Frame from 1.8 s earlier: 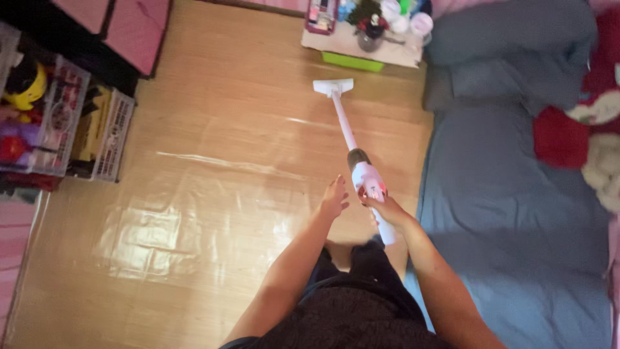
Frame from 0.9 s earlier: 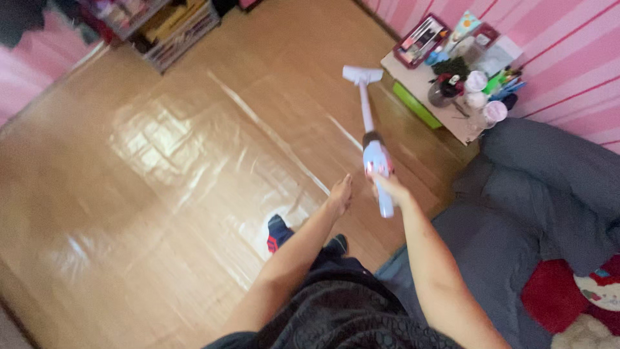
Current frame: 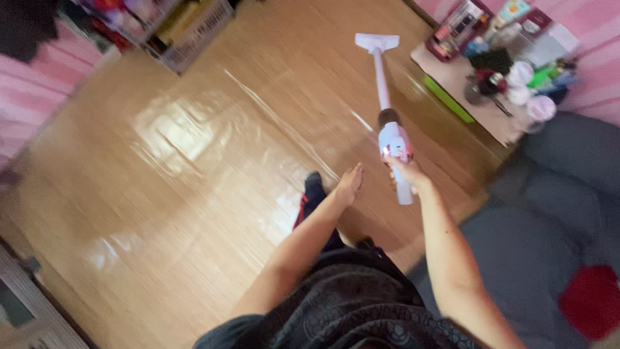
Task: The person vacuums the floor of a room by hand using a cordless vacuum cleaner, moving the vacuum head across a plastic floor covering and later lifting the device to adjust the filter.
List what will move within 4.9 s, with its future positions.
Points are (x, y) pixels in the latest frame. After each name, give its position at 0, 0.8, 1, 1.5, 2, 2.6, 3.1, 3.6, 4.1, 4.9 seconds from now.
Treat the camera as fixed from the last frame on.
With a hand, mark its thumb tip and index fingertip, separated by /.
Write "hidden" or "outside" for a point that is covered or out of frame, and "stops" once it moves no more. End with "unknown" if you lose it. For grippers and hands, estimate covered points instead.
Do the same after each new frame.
white cordless stick vacuum cleaner: (389, 123) (356, 148) (365, 130) (356, 129) (373, 72) (382, 88) (362, 4) (367, 57) outside (349, 25)
left hand: (360, 164)/(364, 172) (341, 152)/(343, 157) (343, 154)/(346, 159) (338, 147)/(342, 152) (340, 125)/(344, 130) (359, 101)/(366, 107) (343, 96)/(348, 98) (351, 66)/(360, 74) (338, 63)/(343, 70) (343, 70)/(349, 76)
right hand: (385, 160)/(389, 168) (338, 183)/(338, 191) (348, 155)/(343, 167) (346, 163)/(345, 172) (368, 109)/(371, 118) (396, 130)/(398, 131) (363, 35)/(370, 45) (389, 88)/(395, 100) (362, 12)/(367, 30) (355, 56)/(361, 72)

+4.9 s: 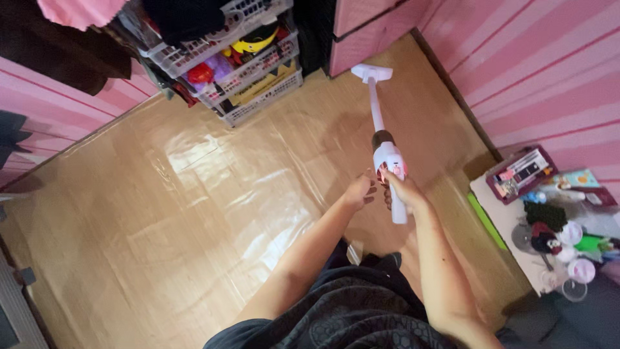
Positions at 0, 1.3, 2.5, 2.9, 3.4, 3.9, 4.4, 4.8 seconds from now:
white cordless stick vacuum cleaner: (384, 143) (415, 164) (407, 145) (390, 171) (345, 189) (295, 183) (303, 196) (289, 187)
left hand: (370, 170)/(374, 175) (373, 179)/(376, 183) (373, 178)/(376, 182) (358, 191)/(365, 195) (327, 208)/(335, 214) (289, 216)/(296, 222) (282, 219)/(290, 225) (281, 221)/(289, 227)
right hand: (383, 171)/(385, 185) (411, 197)/(409, 203) (400, 172)/(403, 175) (394, 200)/(398, 209) (361, 221)/(373, 227) (304, 209)/(308, 215) (316, 221)/(326, 227) (300, 209)/(307, 216)

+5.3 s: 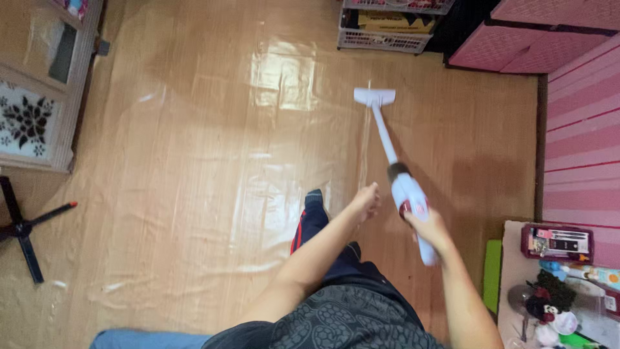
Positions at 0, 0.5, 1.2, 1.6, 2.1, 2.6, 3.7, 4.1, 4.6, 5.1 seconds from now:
white cordless stick vacuum cleaner: (400, 176) (387, 162) (364, 130) (348, 169) (355, 129) (366, 190) (384, 181) (396, 169) (400, 213) (434, 189)
left hand: (375, 184)/(379, 193) (361, 186)/(365, 192) (332, 164)/(337, 171) (330, 163)/(334, 171) (325, 165)/(331, 172) (347, 186)/(351, 195) (357, 204)/(361, 211) (343, 200)/(347, 206) (367, 211)/(365, 219) (354, 213)/(357, 219)
right hand: (405, 214)/(409, 217) (384, 192)/(391, 189) (359, 158)/(362, 163) (349, 203)/(355, 210) (351, 163)/(356, 166) (370, 233)/(376, 235) (377, 217)/(386, 225) (384, 196)/(387, 209) (382, 249)/(384, 265) (415, 215)/(426, 212)

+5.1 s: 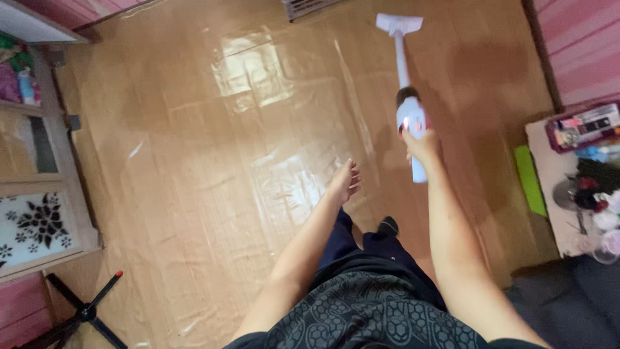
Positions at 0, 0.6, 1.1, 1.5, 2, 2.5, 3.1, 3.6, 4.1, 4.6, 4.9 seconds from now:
white cordless stick vacuum cleaner: (408, 100) (425, 132) (426, 121) (444, 112) (474, 44) (488, 56) outside (493, 3) (476, 37) outside (449, 58)
left hand: (350, 161)/(356, 165) (391, 161)/(396, 167) (386, 153)/(391, 157) (405, 133)/(410, 140) (407, 81)/(413, 88) (441, 73)/(441, 84) (432, 63)/(434, 70) (433, 56)/(439, 64) (439, 53)/(444, 63) (429, 58)/(433, 65) (406, 75)/(414, 81)
right hand: (402, 132)/(411, 125) (423, 170)/(434, 171) (423, 150)/(437, 131) (441, 142)/(439, 146) (462, 68)/(461, 74) (469, 91)/(471, 88) (497, 31)/(496, 41) (486, 37)/(483, 49) (471, 75)/(470, 79) (477, 28)/(477, 41) (450, 94)/(447, 98)

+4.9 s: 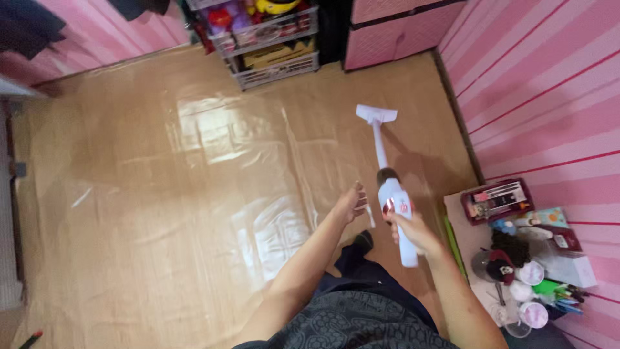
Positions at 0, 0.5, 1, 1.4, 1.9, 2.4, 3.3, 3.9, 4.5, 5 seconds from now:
white cordless stick vacuum cleaner: (389, 181) (342, 151) (314, 187) (300, 142) (300, 175) (280, 171) (241, 188) (203, 124) (180, 98) (156, 76)
left hand: (359, 181)/(366, 185) (293, 196)/(302, 198) (285, 200)/(295, 203) (283, 194)/(292, 194) (286, 193)/(295, 193) (271, 212)/(280, 211) (245, 218)/(256, 217) (201, 182)/(213, 182) (177, 148)/(190, 150) (145, 135)/(158, 138)
right hand: (389, 213)/(387, 215) (341, 176)/(343, 182) (325, 224)/(331, 224) (309, 173)/(314, 177) (320, 209)/(326, 207) (294, 200)/(297, 198) (255, 211)/(258, 212) (214, 146)/(220, 149) (189, 121)/(199, 127) (165, 107)/(173, 111)

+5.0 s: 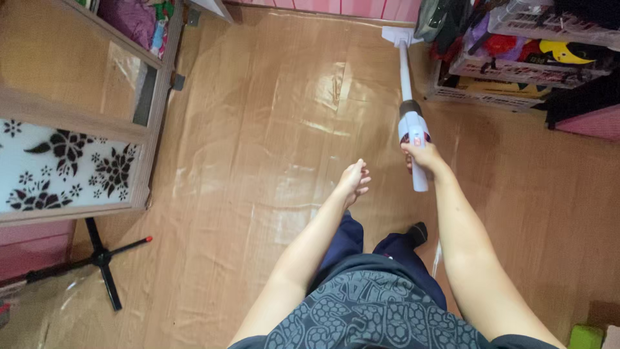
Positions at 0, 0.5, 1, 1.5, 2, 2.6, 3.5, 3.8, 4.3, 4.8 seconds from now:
white cordless stick vacuum cleaner: (411, 111) (382, 148) (378, 94) (386, 130) (390, 104) (379, 88) (330, 98) (322, 114) (300, 91) (282, 83)
left hand: (361, 161)/(366, 165) (356, 154)/(361, 159) (357, 147)/(363, 152) (360, 139)/(366, 143) (362, 137)/(367, 139) (364, 141)/(368, 142) (325, 150)/(331, 150) (309, 146)/(317, 147) (300, 139)/(309, 140) (281, 141)/(290, 141)
right hand: (401, 146)/(407, 153) (387, 185)/(390, 187) (374, 123)/(378, 129) (402, 167)/(404, 168) (396, 133)/(397, 136) (392, 114)/(400, 118) (345, 126)/(353, 129) (340, 144)/(346, 147) (322, 116)/(327, 120) (307, 104)/(310, 108)

